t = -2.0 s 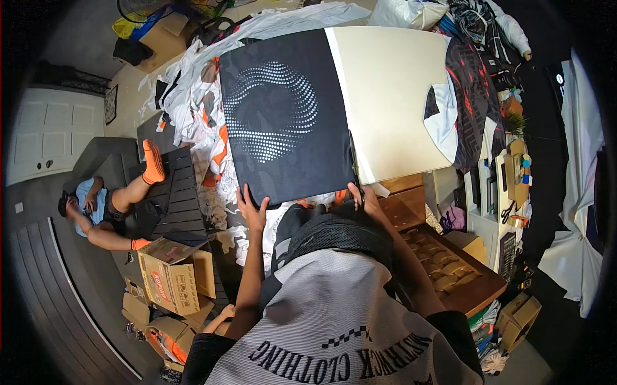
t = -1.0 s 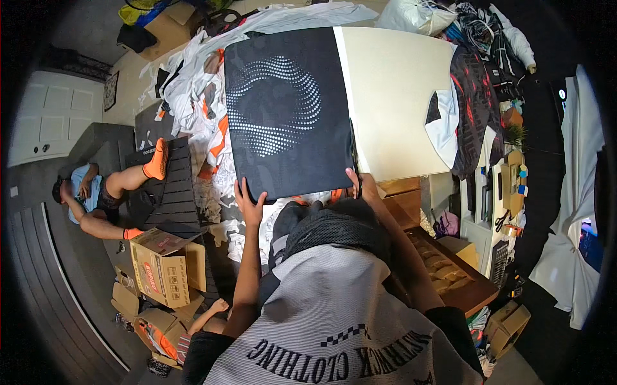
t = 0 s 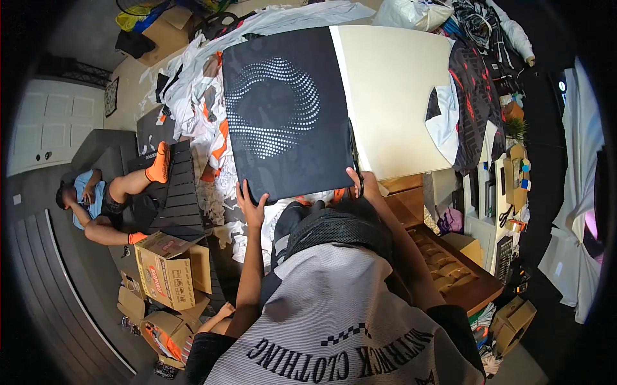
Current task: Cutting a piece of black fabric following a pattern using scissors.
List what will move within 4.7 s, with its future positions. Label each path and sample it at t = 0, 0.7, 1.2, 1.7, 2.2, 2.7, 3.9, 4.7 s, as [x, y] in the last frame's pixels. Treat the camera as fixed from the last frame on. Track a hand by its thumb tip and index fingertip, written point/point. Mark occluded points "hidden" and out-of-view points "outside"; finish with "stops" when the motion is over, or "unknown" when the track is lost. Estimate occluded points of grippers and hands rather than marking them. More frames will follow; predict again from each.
black scissors: [357, 161] [354, 150] [354, 149] [353, 149] [353, 149] [352, 143] [353, 138] [352, 137]
right hand: [349, 171]/[356, 188] [347, 157]/[353, 175] [346, 156]/[353, 174] [345, 157]/[353, 175] [345, 158]/[353, 176] [346, 150]/[353, 168] stops

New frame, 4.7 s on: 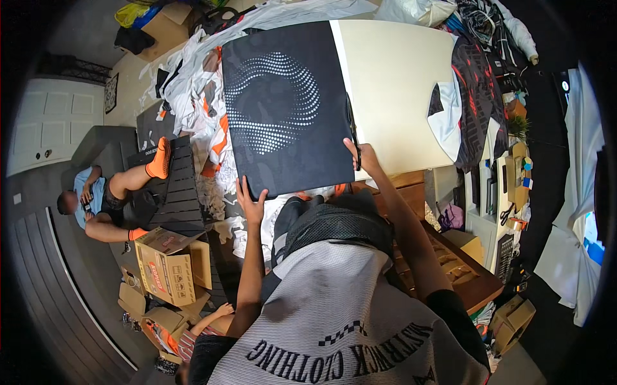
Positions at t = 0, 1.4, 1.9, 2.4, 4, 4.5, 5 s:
black scissors: [354, 133] [353, 120] [354, 119] [354, 119] [354, 120] [351, 114] [351, 111]
right hand: [345, 141]/[354, 160] [346, 126]/[354, 145] [349, 124]/[356, 143] [347, 125]/[355, 143] [345, 129]/[357, 146] [343, 120]/[352, 139] [343, 117]/[351, 136]

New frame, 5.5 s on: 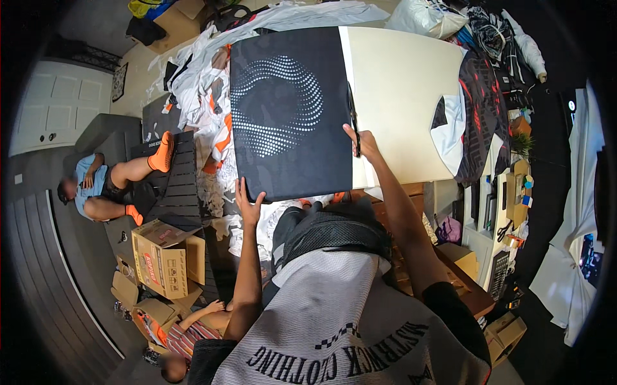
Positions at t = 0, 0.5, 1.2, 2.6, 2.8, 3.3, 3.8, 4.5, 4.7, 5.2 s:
black scissors: [354, 119] [355, 122] [349, 113] [350, 115] [350, 113] [350, 113] [351, 117] [355, 155] stops
right hand: [345, 127]/[354, 146] [346, 129]/[355, 148] [340, 122]/[350, 140] [340, 123]/[349, 139] [340, 123]/[349, 140] [339, 123]/[348, 140] [341, 128]/[351, 143] [346, 169]/[353, 183] stops

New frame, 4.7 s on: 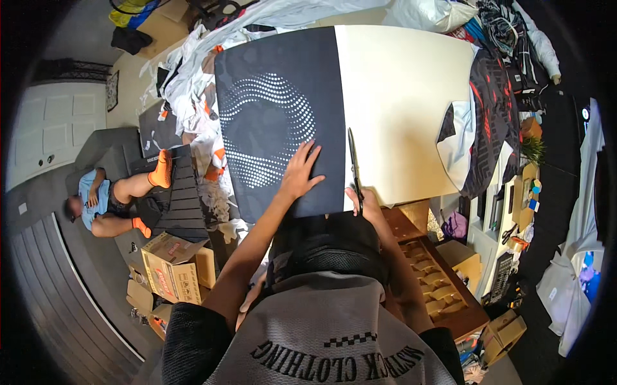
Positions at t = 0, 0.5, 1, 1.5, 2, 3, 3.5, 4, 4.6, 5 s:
black scissors: [356, 175] [355, 174] [363, 200] [354, 195] stops
black fabric with white dotted ring print: [282, 125] [285, 132] [281, 142] stops
left hand: [324, 178]/[318, 149] [295, 195]/[293, 193] [314, 200]/[316, 199] [340, 165]/[353, 137] unknown
right hand: [347, 192]/[354, 205] [346, 190]/[356, 203] [358, 220]/[365, 228] [348, 213]/[354, 221] stops

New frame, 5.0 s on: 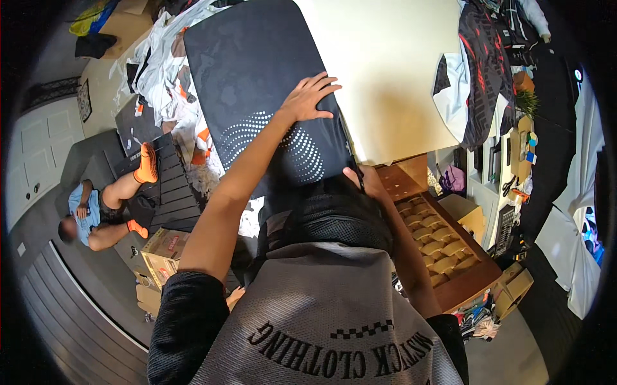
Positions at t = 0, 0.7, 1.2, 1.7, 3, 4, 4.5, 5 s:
black scissors: [352, 153] [350, 144] [349, 144] [353, 145] [347, 136] [345, 126] stops
right hand: [347, 173]/[356, 182] [344, 163]/[352, 173] [344, 164]/[354, 174] [348, 164]/[356, 175] [343, 154]/[350, 167] [340, 143]/[348, 156] stops

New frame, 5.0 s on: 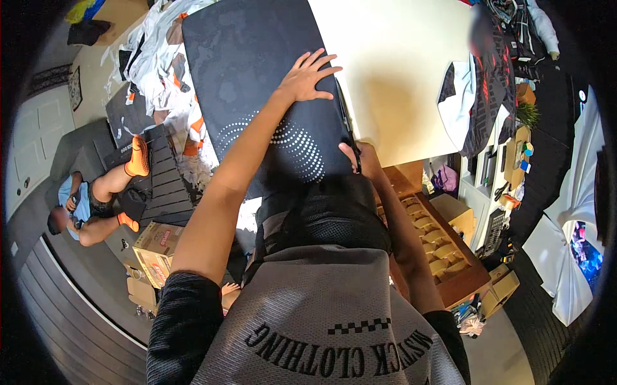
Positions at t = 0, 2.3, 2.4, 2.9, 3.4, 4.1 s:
black scissors: [349, 129] [348, 121] [348, 120] [348, 118] [346, 111] [345, 111]
right hand: [344, 147]/[350, 160] [341, 138]/[350, 152] [341, 138]/[350, 152] [342, 135]/[350, 149] [339, 129]/[349, 143] [338, 127]/[347, 143]

